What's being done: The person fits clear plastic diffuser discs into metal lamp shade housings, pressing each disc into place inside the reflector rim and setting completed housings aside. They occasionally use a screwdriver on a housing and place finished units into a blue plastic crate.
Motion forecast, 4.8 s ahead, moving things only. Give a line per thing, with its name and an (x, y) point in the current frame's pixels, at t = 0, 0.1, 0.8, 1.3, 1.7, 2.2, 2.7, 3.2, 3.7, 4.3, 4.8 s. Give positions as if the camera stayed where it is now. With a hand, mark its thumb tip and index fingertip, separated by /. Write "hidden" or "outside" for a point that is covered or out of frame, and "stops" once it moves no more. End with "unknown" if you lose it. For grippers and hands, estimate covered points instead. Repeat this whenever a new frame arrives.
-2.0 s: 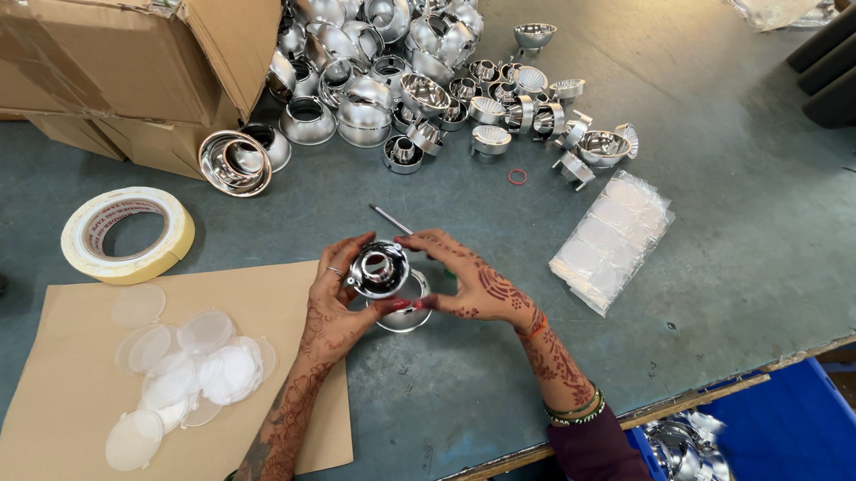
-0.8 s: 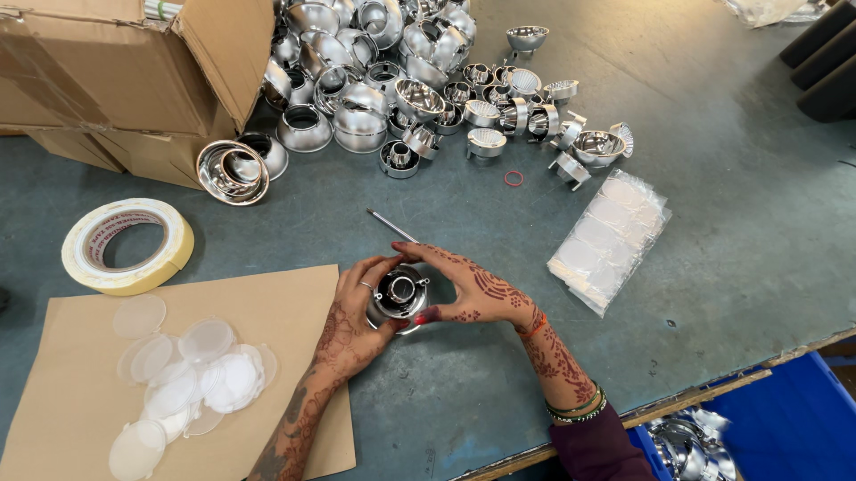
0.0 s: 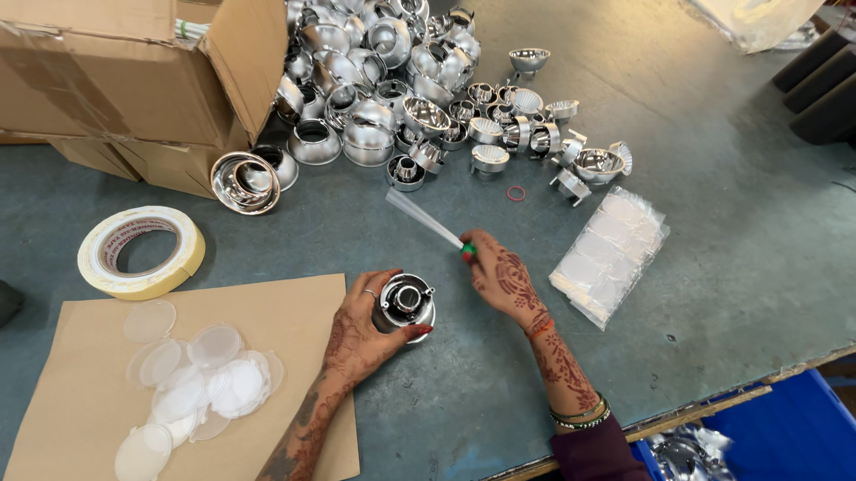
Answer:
green-handled screwdriver: (452, 240) (474, 217) (562, 265) (599, 277) (547, 256) (535, 251) (507, 266) (416, 264) (463, 279) (516, 294) (537, 266)
chrome reflector insert: (407, 298) (415, 302) (459, 320) (464, 317) (465, 328) (461, 329) (431, 338) hidden hidden (449, 326) (459, 322)
silver lamp housing: (405, 313) (415, 316) (456, 329) (460, 325) (462, 335) (459, 336) (438, 345) hidden hidden (451, 334) (457, 329)
left hand: (426, 334)/(401, 275) (435, 337)/(409, 279) (480, 356)/(450, 297) (476, 352)/(455, 295) (476, 360)/(455, 306) (477, 358)/(455, 312) (453, 360)/(435, 308) (450, 335)/(441, 291) (449, 327)/(441, 288) (461, 354)/(438, 314) (477, 351)/(448, 306)
right hand: (472, 261)/(467, 242) (483, 239)/(479, 224) (523, 261)/(514, 303) (539, 266)/(528, 305) (512, 251)/(509, 290) (503, 248)/(499, 284) (469, 275)/(458, 265) (406, 290)/(396, 289) (422, 283)/(410, 294) (489, 283)/(490, 311) (487, 265)/(493, 303)

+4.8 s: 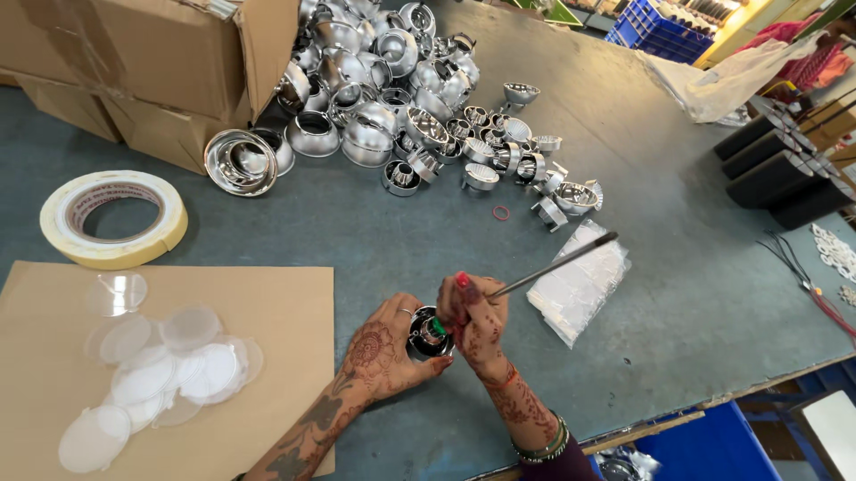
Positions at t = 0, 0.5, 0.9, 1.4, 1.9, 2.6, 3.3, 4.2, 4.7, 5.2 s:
green-handled screwdriver: (515, 285) (513, 268) (566, 263) (437, 258) (431, 261) (448, 269) outside (622, 352) (496, 289) (497, 294)
chrome reflector insert: (431, 333) (433, 329) (433, 325) (350, 267) (369, 290) (376, 291) (701, 433) hidden hidden hidden
silver lamp housing: (428, 339) (431, 336) (429, 330) (371, 265) (389, 293) (396, 283) (694, 447) hidden hidden hidden
left hand: (446, 363)/(421, 316) (450, 360)/(423, 310) (444, 352)/(426, 290) (330, 260)/(350, 247) (350, 273)/(373, 274) (408, 317)/(376, 254) (394, 306)/(389, 288) (396, 307)/(391, 297) (405, 312)/(401, 303) (418, 333)/(413, 319)
right hand: (468, 278)/(468, 316) (463, 269)/(468, 309) (530, 248)/(519, 283) (410, 277)/(406, 267) (402, 279)/(404, 276) (418, 271)/(408, 276) (722, 442)/(719, 441) (607, 353)/(618, 335) (503, 305)/(500, 279) (363, 107)/(375, 66)

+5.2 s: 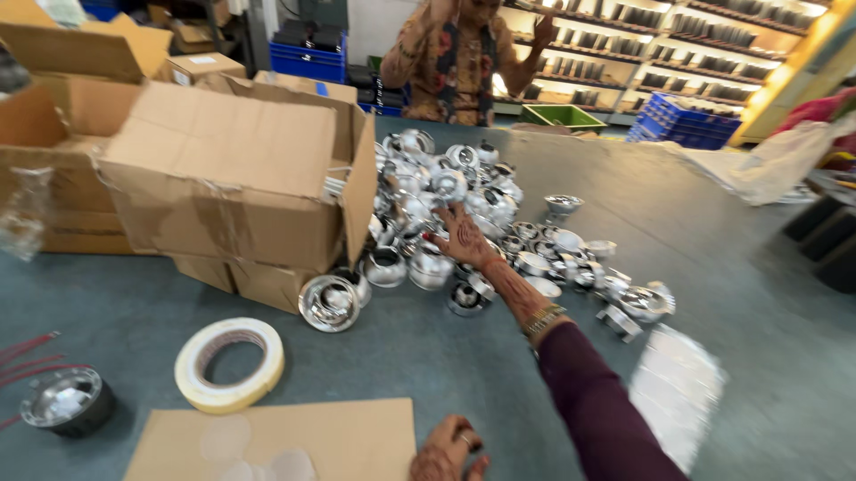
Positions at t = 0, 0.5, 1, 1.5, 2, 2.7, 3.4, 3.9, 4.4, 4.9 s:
silver lamp housing: (384, 267) (384, 267) (384, 267) (394, 364) (418, 381) (428, 433) (439, 434) (439, 437) (427, 429) (433, 448)
silver lamp housing: (431, 261) (431, 261) (435, 297) (466, 364) (495, 375) (486, 434) (537, 445) (538, 429) stops
silver lamp housing: (429, 278) (429, 278) (442, 314) (466, 388) (494, 396) (493, 468) (489, 461) stops
silver lamp housing: hidden hidden hidden hidden (462, 356) (462, 356) (462, 356) (462, 356) (461, 372) (407, 354)
silver lamp housing: hidden hidden hidden hidden (459, 369) (459, 369) (459, 369) (459, 369) (459, 391) (477, 397)
left hand: (487, 456)/(480, 439) (492, 450)/(488, 434) (473, 438)/(471, 424) (426, 378)/(395, 340) (420, 407)/(406, 375) (429, 404)/(407, 410) (442, 433)/(433, 404) (442, 427)/(434, 394) (454, 428)/(430, 375) (463, 422)/(447, 381)
right hand: (419, 235)/(427, 201) (377, 217)/(405, 184) (397, 286)/(400, 272) (456, 400)/(445, 354) (480, 392)/(497, 339) (484, 460)/(463, 395) (537, 464)/(511, 410) (498, 392)/(500, 354) (467, 399)/(473, 372) (429, 365)/(424, 354)

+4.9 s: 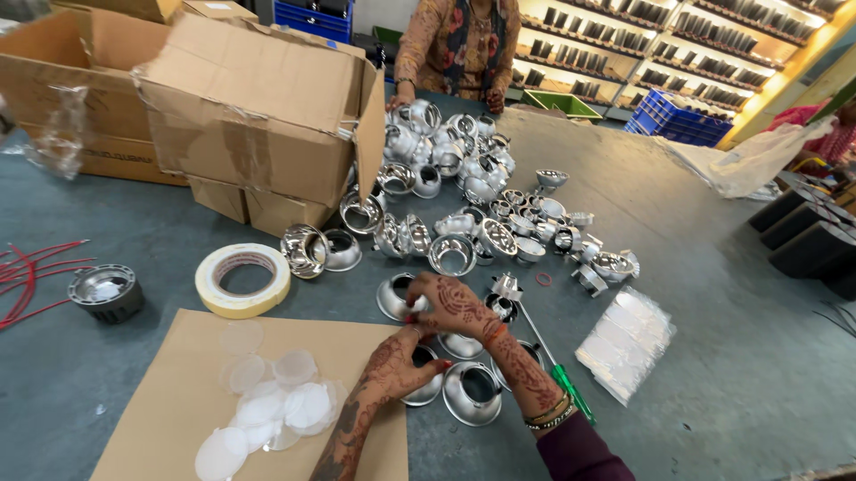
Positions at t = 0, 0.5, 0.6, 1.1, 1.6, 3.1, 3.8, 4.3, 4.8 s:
silver lamp housing: (401, 297) (348, 328) stops
silver lamp housing: (452, 255) (450, 252) (452, 254) (407, 307) (409, 324) hidden (402, 325) stops
silver lamp housing: (391, 235) (391, 235) (391, 235) (391, 235) (394, 240) hidden (418, 286) stops
silver lamp housing: (415, 235) (415, 235) (415, 235) (415, 235) (415, 238) (512, 307) (453, 449) (452, 458) (452, 458)
left hand: (446, 367)/(434, 332) (448, 354)/(437, 330) (438, 340)/(428, 319) (402, 325)/(395, 307) (406, 335)/(398, 314) (387, 325)/(385, 312) (350, 320)/(348, 310) (162, 396)/(114, 376) (173, 399)/(141, 376)
right hand: (419, 315)/(415, 305) (440, 278)/(432, 259) (447, 281)/(444, 268) (436, 292)/(422, 277) (419, 267)/(405, 253) (475, 341)/(462, 324) (493, 478)/(486, 455) outside/(362, 470) (279, 372)/(265, 338)

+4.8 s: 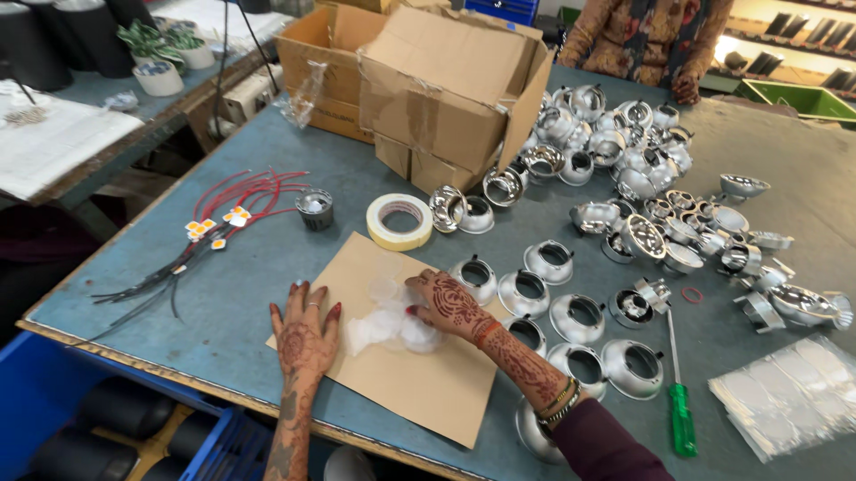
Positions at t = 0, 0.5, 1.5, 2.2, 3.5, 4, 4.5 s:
silver lamp housing: (523, 338) (523, 338) (523, 338) (523, 338) (522, 362) stops
stack of clear diffuser discs: (420, 301) (474, 269) (535, 329) (472, 319) hidden hidden hidden
clear diffuser disc: hidden hidden hidden (572, 334) (520, 373) stops
left hand: (340, 303)/(324, 280) (353, 286)/(346, 272) (517, 319)/(534, 308) (455, 289)/(487, 299) (506, 400)/(524, 345) stops
right hand: (413, 310)/(408, 280) (486, 276)/(481, 241) (550, 353)/(549, 322) (594, 336)/(577, 320) (537, 370)/(546, 373) (539, 366)/(546, 364) (525, 379)/(531, 348)

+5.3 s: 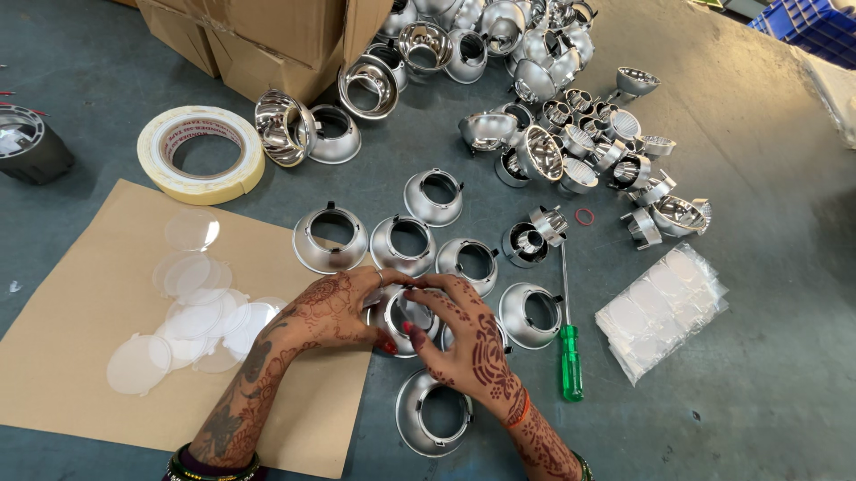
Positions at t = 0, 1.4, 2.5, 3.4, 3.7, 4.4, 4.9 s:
stack of clear diffuser discs: hidden (364, 291) hidden hidden hidden (398, 314) (378, 282)
left hand: (392, 351)/(408, 278) (396, 309)/(390, 308) (386, 348)/(412, 280) (390, 349)/(410, 279) (402, 323)/(406, 271) (397, 267)/(436, 286) (416, 293)/(414, 294)
right hand: (414, 332)/(410, 296) (426, 311)/(433, 270) (429, 310)/(424, 288) (420, 318)/(423, 292) (438, 298)/(440, 274) (419, 320)/(425, 304) (455, 288)/(457, 265)

